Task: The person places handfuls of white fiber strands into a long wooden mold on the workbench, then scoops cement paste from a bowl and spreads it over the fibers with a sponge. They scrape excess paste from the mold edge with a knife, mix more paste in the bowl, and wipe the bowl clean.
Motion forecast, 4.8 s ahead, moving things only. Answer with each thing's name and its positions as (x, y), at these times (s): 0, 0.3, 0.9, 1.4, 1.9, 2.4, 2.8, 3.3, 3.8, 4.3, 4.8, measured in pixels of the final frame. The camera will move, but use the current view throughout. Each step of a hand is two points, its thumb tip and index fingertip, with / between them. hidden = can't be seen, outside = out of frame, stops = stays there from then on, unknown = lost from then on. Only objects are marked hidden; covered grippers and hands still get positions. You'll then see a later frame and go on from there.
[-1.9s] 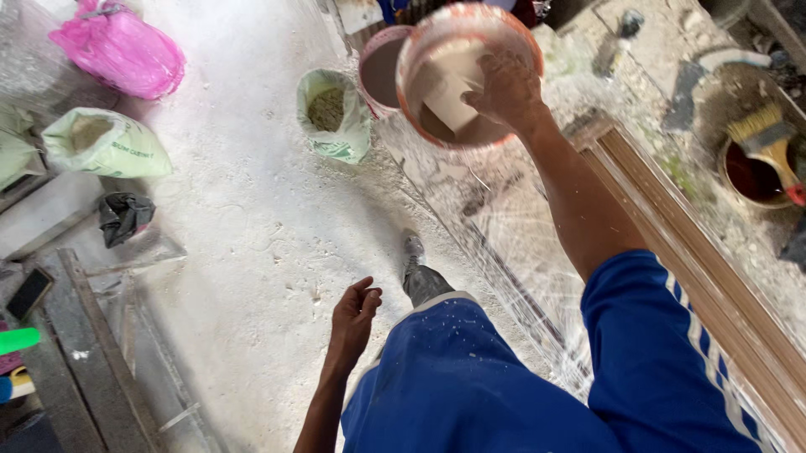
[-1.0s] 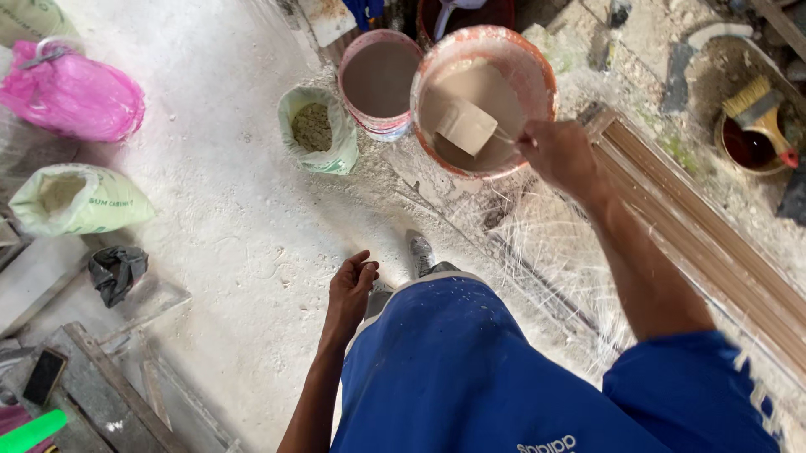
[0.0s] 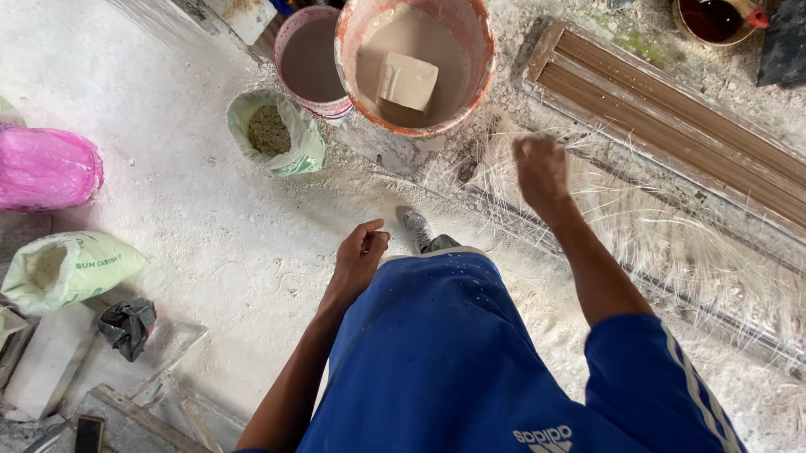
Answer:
cream square plastic scoop: (407, 82) (407, 82) (417, 15) (395, 63) (401, 45) (528, 116) (512, 126) (612, 189) (789, 282) outside outside
left hand: (383, 238)/(381, 224) (377, 233)/(372, 220) (353, 233)/(345, 222) (359, 223)/(354, 214) (373, 230)/(366, 220) (403, 247)/(400, 234) (436, 271)/(431, 256) (524, 305)/(512, 290) (700, 351)/(679, 331) outside outside
right hand: (534, 144)/(518, 136) (526, 82)/(525, 88) (388, 84)/outside (386, 76)/(386, 46) (418, 39)/(398, 18) (540, 111)/(545, 89) (518, 128)/(541, 107) (616, 187)/(650, 159) (789, 292)/outside outside outside

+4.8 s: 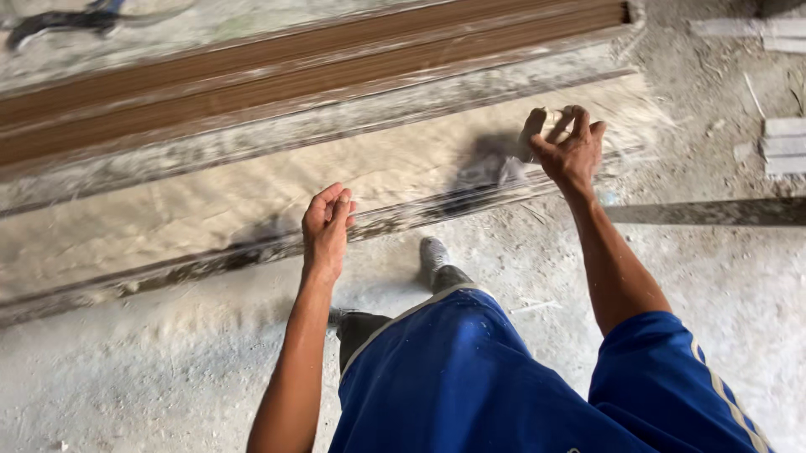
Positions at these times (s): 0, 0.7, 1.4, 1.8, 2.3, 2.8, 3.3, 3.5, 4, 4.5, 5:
cream square plastic scoop: (547, 132) (671, 76) (173, 117) outside outside outside outside outside outside outside outside
left hand: (343, 199)/(341, 189) (375, 190)/(370, 182) (89, 260)/(101, 248) outside outside outside outside outside outside outside outside
right hand: (536, 137)/(573, 108) (648, 75)/(693, 44) (185, 152)/(155, 90) outside outside outside outside outside outside outside outside

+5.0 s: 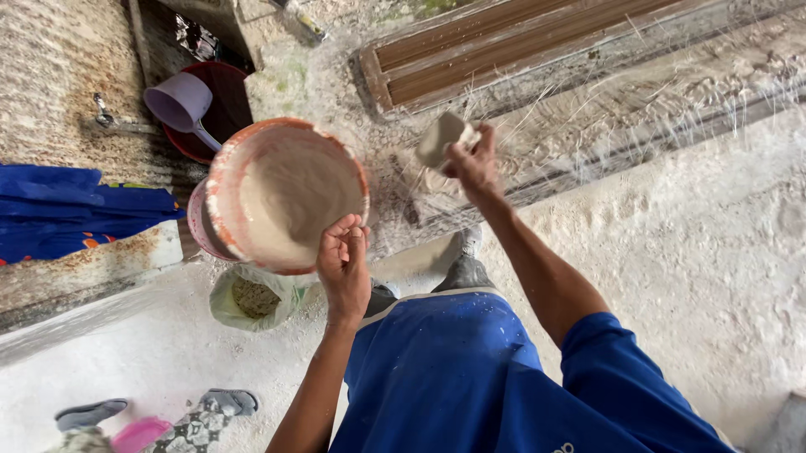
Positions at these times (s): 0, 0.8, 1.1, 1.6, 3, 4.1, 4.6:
cream square plastic scoop: (446, 142) (581, 106) (657, 75) (795, 17) outside hidden outside
left hand: (356, 231)/(355, 220) (456, 184)/(451, 180) (513, 138)/(505, 133) (654, 90)/(640, 87) outside outside outside
right hand: (445, 147)/(467, 121) (574, 116)/(607, 85) (646, 89)/(674, 58) (790, 25)/outside outside outside outside

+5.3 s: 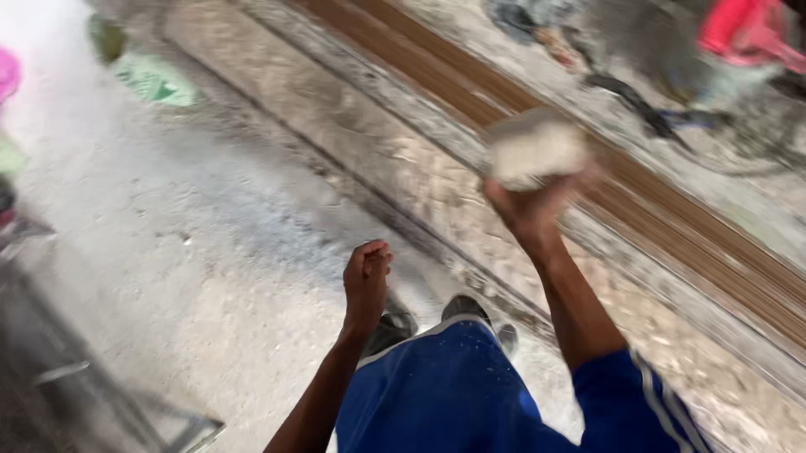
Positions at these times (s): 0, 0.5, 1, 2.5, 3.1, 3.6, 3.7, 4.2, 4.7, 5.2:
cream square plastic scoop: (535, 151) (340, 21) outside outside hidden hidden hidden hidden hidden hidden
left hand: (384, 252)/(385, 246) (246, 173)/(252, 169) (159, 90)/(165, 89) (175, 114)/(180, 114) (175, 169)/(178, 167) (262, 257)/(264, 251) (289, 271)/(290, 265) (481, 343)/(473, 331) (628, 442)/(608, 421) outside
right hand: (473, 190)/(541, 147) outside outside (208, 83)/(201, 55) (200, 76)/(191, 48) (323, 162)/(310, 130) (348, 182)/(337, 149) (502, 302)/(487, 266) (666, 420)/(646, 382) outside

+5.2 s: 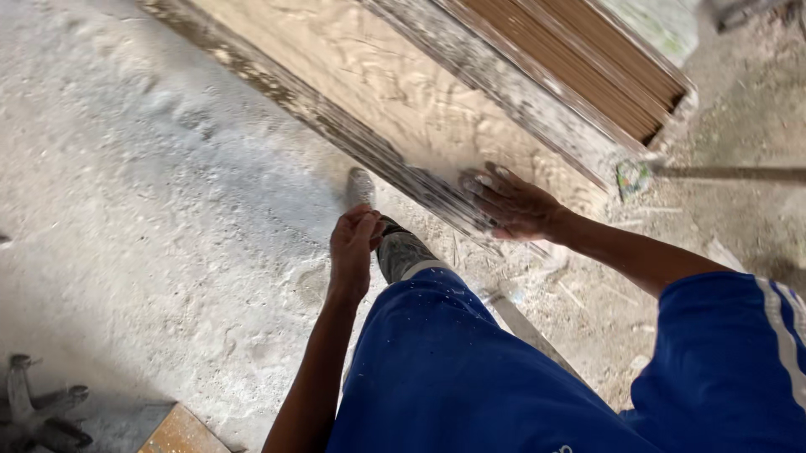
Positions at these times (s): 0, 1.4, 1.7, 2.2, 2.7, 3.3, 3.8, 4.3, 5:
left hand: (371, 216)/(369, 207) (263, 58)/(273, 53) outside outside outside outside outside outside outside
right hand: (488, 236)/(468, 191) (578, 206)/(598, 242) (486, 124)/(517, 162) outside outside outside outside outside outside

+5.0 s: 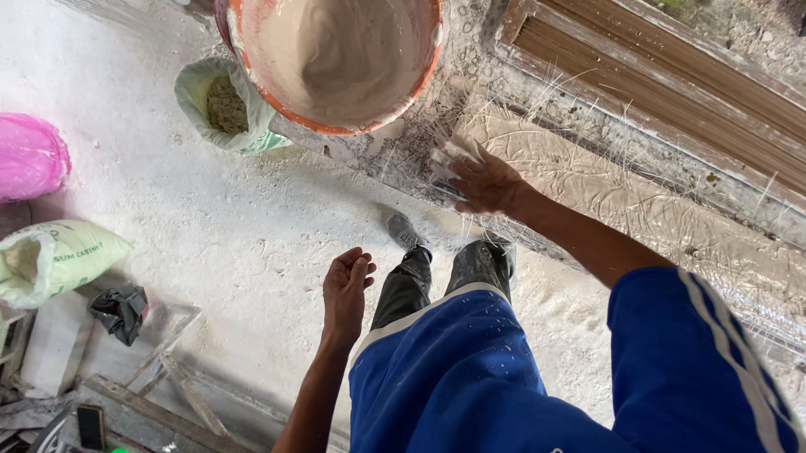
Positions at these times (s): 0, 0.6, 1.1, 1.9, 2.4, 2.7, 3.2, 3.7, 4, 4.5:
small wad of paste-soaked fibers: hidden hidden hidden hidden (759, 280) (689, 224) (636, 232) (673, 233) (657, 230) (563, 257)
left hand: (362, 261)/(362, 252) (382, 264)/(381, 254) (398, 249)/(397, 240) (395, 267)/(392, 256) (473, 259)/(465, 249) (517, 246)/(511, 235) (578, 221)/(568, 209) (658, 131)/(639, 130) outside outside
right hand: (455, 210)/(438, 167) (480, 223)/(464, 185) (492, 121)/(502, 137) (469, 164)/(495, 125) (763, 266)/(753, 264) (716, 202)/(707, 207) (649, 216)/(650, 231) (675, 224)/(674, 224) (653, 229)/(655, 231) (562, 250)/(559, 249)

